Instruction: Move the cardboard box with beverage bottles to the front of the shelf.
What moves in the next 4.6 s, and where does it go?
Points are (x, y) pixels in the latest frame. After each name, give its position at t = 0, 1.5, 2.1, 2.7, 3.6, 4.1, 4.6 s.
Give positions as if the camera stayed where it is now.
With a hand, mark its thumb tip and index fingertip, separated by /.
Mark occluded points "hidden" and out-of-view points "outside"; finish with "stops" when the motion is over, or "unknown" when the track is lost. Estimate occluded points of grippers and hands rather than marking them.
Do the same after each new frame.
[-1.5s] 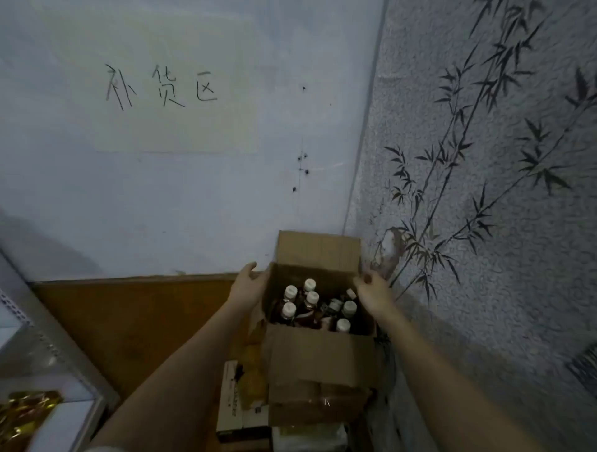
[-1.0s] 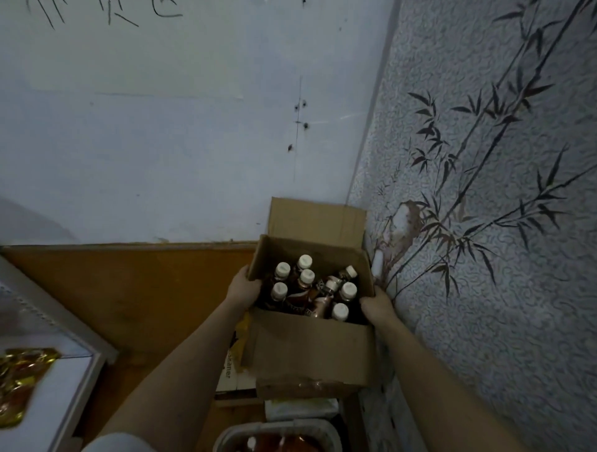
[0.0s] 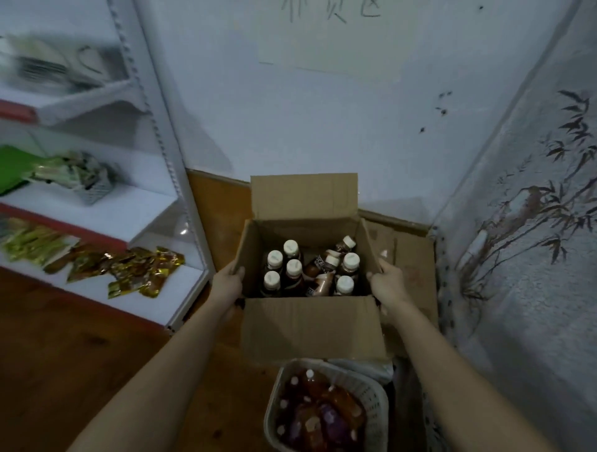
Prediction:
open cardboard box: (310, 275) outside outside outside outside outside outside
left hand: (240, 269)/(244, 259) outside outside outside outside outside outside
right hand: (369, 276)/(358, 259) outside outside outside outside outside outside

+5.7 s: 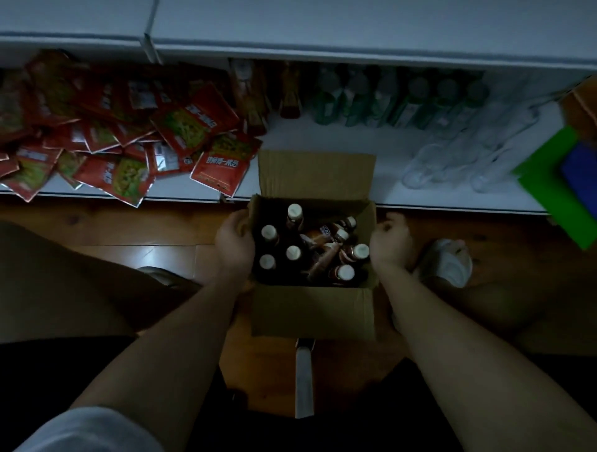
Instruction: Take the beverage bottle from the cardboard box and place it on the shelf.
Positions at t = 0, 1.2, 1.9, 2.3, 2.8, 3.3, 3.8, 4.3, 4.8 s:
open cardboard box: (312, 250) (313, 237) stops
Nescafe coffee bottle: (268, 268) (282, 233) (261, 145) (253, 61) outside outside outside outside outside
Nescafe coffee bottle: (293, 261) (319, 233) (329, 139) (371, 5) outside outside outside outside outside
left hand: (246, 229)/(248, 213) (281, 227)/(269, 210) (264, 110)/(227, 94) outside outside outside outside outside outside
right hand: (383, 227)/(382, 216) (309, 222)/(306, 207) (360, 38)/(338, 49) outside outside outside outside outside outside

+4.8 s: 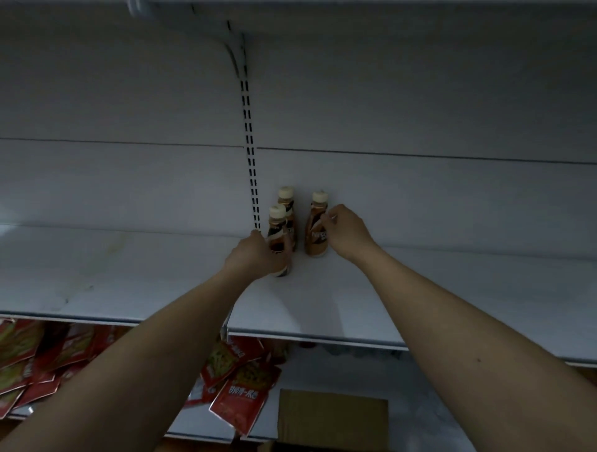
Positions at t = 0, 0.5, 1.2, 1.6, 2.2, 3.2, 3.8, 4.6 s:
Nescafe coffee bottle: outside outside outside outside outside (312, 388) (326, 289) (318, 253)
Nescafe coffee bottle: outside outside outside outside outside (381, 429) (389, 299) (358, 255)
left hand: (290, 248)/(264, 246) (313, 335)/(301, 328) outside outside outside (324, 361)/(326, 343) (341, 268)/(335, 250) (326, 245)/(332, 229)
right hand: (324, 213)/(327, 219) (311, 323)/(322, 339) outside outside outside/(322, 451) (368, 387)/(382, 378) (371, 253)/(387, 265) (341, 241)/(362, 230)

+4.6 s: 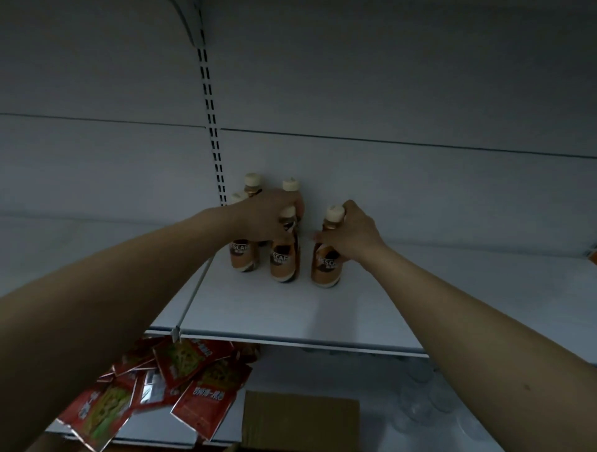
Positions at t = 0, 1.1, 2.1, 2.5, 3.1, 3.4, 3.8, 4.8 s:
Nescafe coffee bottle: (328, 249) (319, 224) (313, 199) stops
Nescafe coffee bottle: outside outside outside outside outside outside outside (287, 443)
left hand: (292, 238)/(299, 220) (296, 233)/(299, 195) (310, 361)/(313, 359) outside outside outside outside (295, 413)/(296, 382)
right hand: (309, 234)/(333, 222) (315, 219)/(339, 207) (337, 340)/(353, 362) outside outside outside outside (367, 417)/(362, 403)

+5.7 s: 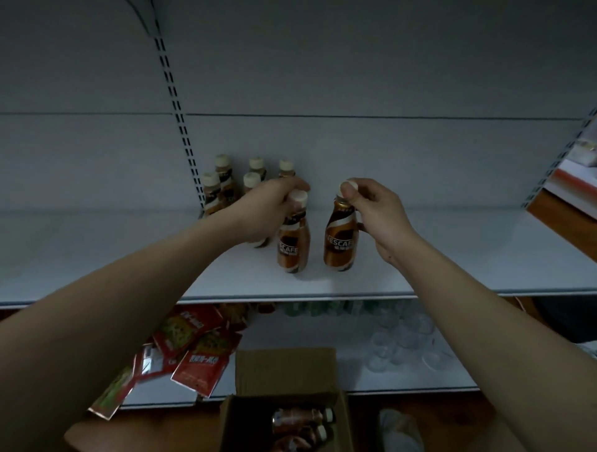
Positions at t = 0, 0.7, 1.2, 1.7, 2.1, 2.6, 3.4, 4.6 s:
Nescafe coffee bottle: (294, 235) (290, 220) (287, 218) stops
Nescafe coffee bottle: (341, 229) (319, 200) (316, 196) stops
Nescafe coffee bottle: (298, 441) (298, 441) (298, 441) (298, 441) (298, 441) (298, 441) (298, 441) outside
left hand: (298, 198)/(308, 185) (296, 201)/(302, 193) (288, 200)/(296, 187) (292, 201)/(301, 175) (295, 176)/(286, 166) (291, 214)/(280, 221) (284, 426)/(284, 423) (291, 445)/(288, 444)
right hand: (344, 183)/(340, 182) (320, 165)/(319, 169) (316, 162)/(316, 166) (319, 168)/(334, 165) (326, 159)/(331, 172) (307, 202)/(320, 224) (304, 413)/(304, 432) (313, 412)/(305, 410)

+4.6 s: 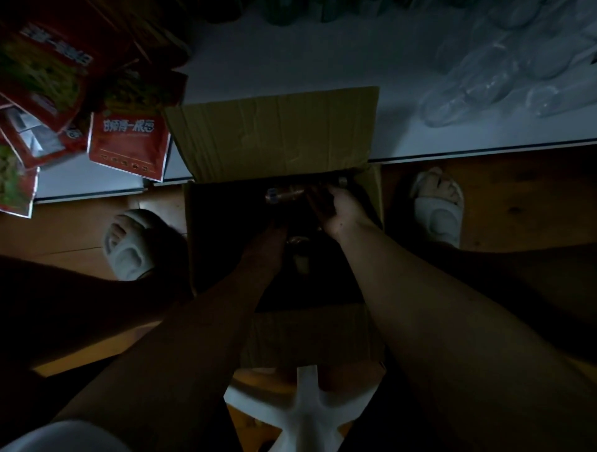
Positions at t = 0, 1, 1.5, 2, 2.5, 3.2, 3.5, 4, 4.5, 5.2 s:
Nescafe coffee bottle: (291, 240) (304, 255) (265, 240) hidden hidden hidden hidden hidden hidden hidden
Nescafe coffee bottle: (303, 193) (312, 205) hidden hidden hidden hidden hidden hidden hidden hidden
left hand: (294, 223)/(290, 217) (284, 295)/(294, 237) (270, 305)/(273, 205) unknown
right hand: (323, 186)/(312, 184) (322, 174)/(346, 166) unknown

